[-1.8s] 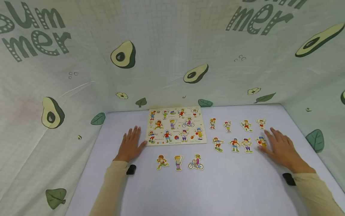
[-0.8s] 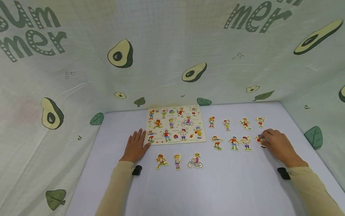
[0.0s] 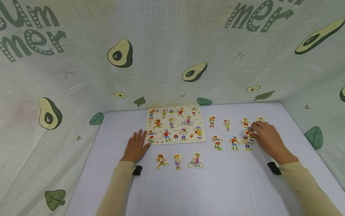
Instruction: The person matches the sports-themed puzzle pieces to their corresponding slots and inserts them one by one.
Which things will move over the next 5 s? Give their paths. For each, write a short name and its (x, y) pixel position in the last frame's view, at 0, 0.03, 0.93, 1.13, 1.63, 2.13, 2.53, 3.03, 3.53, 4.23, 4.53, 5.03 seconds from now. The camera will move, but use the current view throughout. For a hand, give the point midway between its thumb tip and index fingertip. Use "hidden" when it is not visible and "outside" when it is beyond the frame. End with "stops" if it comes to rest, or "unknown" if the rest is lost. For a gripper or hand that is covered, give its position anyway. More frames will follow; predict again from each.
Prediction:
basketball player puzzle piece: (250, 134) (248, 133) (214, 134) (210, 133) (200, 133) stops
purple-capped ball player puzzle piece: (246, 143) (246, 143) (246, 143) (246, 143) (246, 143) (246, 143) (246, 143) hidden hidden (246, 143) (242, 139) (218, 132)
right hand: (254, 134) (252, 134) (216, 133) (211, 133) (201, 131) (199, 132) (201, 131) (226, 135) (243, 143) (248, 144) (245, 139) (220, 133)

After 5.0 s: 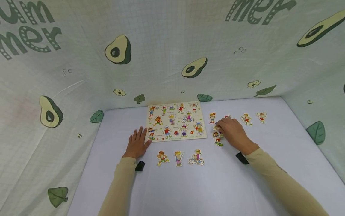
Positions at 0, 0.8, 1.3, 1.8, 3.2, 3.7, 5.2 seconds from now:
purple-capped ball player puzzle piece: (219, 129) (190, 129) (184, 130) stops
cyclist puzzle piece: (196, 158) (196, 158) (196, 158) (196, 158) (196, 158) (195, 134) (188, 118)
right hand: (220, 130) (190, 130) (183, 130) (183, 131) (196, 159) (196, 136) (187, 118)

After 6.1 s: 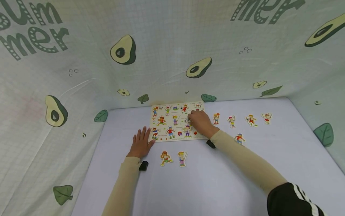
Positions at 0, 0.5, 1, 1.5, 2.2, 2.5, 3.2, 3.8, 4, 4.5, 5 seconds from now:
blond golfer puzzle piece: (182, 158) (182, 158) (182, 158) (182, 159) (184, 146) (183, 133) (180, 120) (176, 119) stops
right hand: (190, 122) (185, 146) (181, 159) (182, 162) (183, 147) (183, 134) (179, 119) (176, 119) (175, 119) (169, 133) (164, 160)

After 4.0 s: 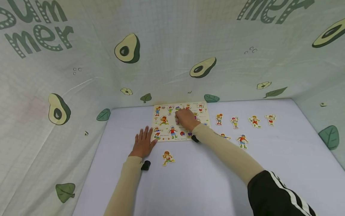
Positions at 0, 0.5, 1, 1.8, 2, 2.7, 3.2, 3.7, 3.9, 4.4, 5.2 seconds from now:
runner puzzle piece: (168, 158) (168, 158) (168, 158) (167, 159) (166, 154) (168, 130) (165, 121) stops
right hand: (178, 119) (171, 133) (167, 160) (167, 158) (166, 153) (168, 131) (167, 122) (165, 120) (164, 119) (163, 120) (171, 121)

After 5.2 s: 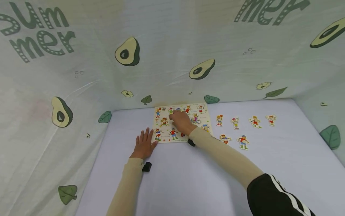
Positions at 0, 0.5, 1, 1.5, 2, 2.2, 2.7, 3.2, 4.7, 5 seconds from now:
skateboarder puzzle piece: (225, 140) (225, 140) (225, 140) (225, 142) (225, 141) (220, 138) (197, 133) (175, 133) (158, 133) (158, 133)
right hand: (172, 122) (196, 126) (219, 135) (225, 143) (226, 141) (221, 138) (196, 133) (174, 132) (156, 133) (159, 132)

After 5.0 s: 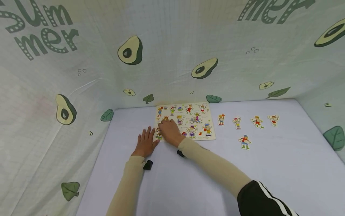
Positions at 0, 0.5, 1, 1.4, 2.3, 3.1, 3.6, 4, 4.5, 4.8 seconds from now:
red-shirted roller skater puzzle piece: (245, 142) (245, 142) (245, 142) (245, 142) (246, 142) (217, 134) (193, 131) (183, 131) (176, 132) (175, 132)
right hand: (160, 131) (178, 132) (204, 133) (232, 137) (250, 144) (219, 135) (195, 131) (183, 132) (177, 132) (175, 132)

